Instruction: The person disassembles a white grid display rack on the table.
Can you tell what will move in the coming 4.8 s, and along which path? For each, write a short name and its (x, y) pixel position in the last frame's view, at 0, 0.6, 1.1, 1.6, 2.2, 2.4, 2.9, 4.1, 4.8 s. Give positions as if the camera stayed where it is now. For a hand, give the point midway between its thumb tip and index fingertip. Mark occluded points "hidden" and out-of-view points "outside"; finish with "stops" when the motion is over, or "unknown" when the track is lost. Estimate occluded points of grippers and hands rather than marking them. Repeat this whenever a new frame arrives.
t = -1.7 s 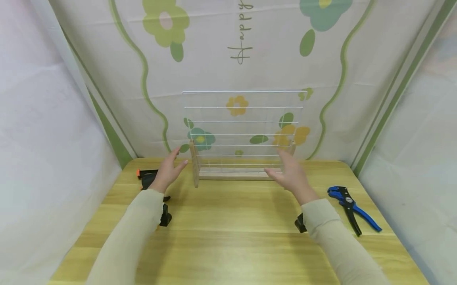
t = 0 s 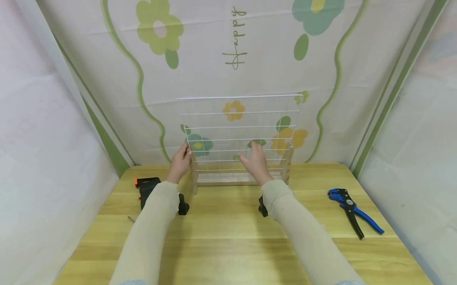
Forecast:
white wire grid panel: (240, 139) (239, 141) (240, 143) (239, 146) (240, 150) (240, 151) (240, 155) (240, 159) (240, 158)
wooden rack base: (239, 180) (239, 182) (240, 183) (240, 187) (242, 191) (242, 192) (243, 196) (245, 200) (245, 200)
left hand: (187, 146) (188, 150) (189, 156) (188, 164) (189, 172) (189, 174) (191, 182) (194, 190) (194, 189)
right hand: (245, 147) (241, 147) (239, 150) (239, 151) (241, 155) (242, 155) (243, 159) stops

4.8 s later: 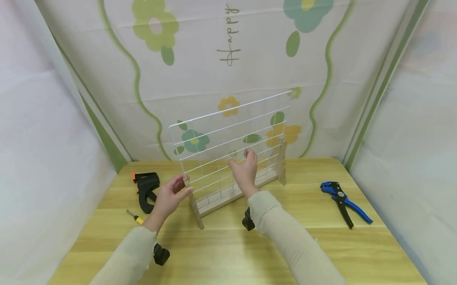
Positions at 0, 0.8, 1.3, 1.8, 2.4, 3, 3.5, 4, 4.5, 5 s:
left hand: (190, 183) (183, 190) stops

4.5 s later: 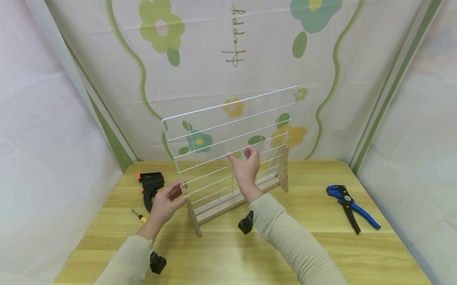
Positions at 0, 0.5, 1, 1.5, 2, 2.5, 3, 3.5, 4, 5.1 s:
white wire grid panel: (234, 153) (234, 151) (234, 150) (234, 149) (234, 148) (234, 147) (234, 146) stops

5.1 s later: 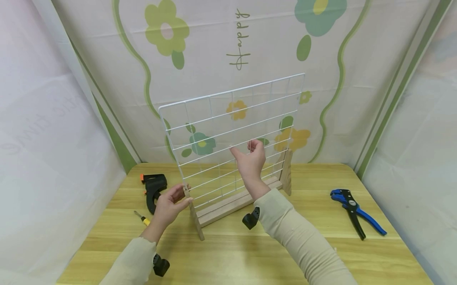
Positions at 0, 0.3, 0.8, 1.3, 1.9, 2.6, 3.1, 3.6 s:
white wire grid panel: (236, 146) (236, 145) (236, 144) (237, 142) (236, 139) (236, 137) (235, 134) (235, 132)
right hand: (240, 144) (240, 143) (240, 142) (240, 140) (240, 138) (240, 136) (240, 133) (240, 131)

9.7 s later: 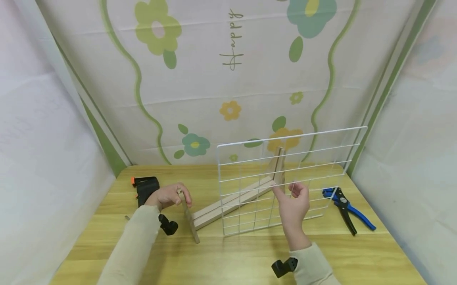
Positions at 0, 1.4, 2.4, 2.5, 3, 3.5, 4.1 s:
white wire grid panel: (278, 185) (280, 186) (280, 177) (281, 177) (280, 174) stops
wooden rack base: (235, 203) (219, 208) (208, 206) (207, 207) (205, 206) (204, 205) (199, 205)
left hand: (182, 204) (160, 222) (153, 227) (153, 227) (150, 230) stops
right hand: (283, 186) (284, 187) (279, 178) (279, 178) (278, 176) (276, 174) (276, 172)

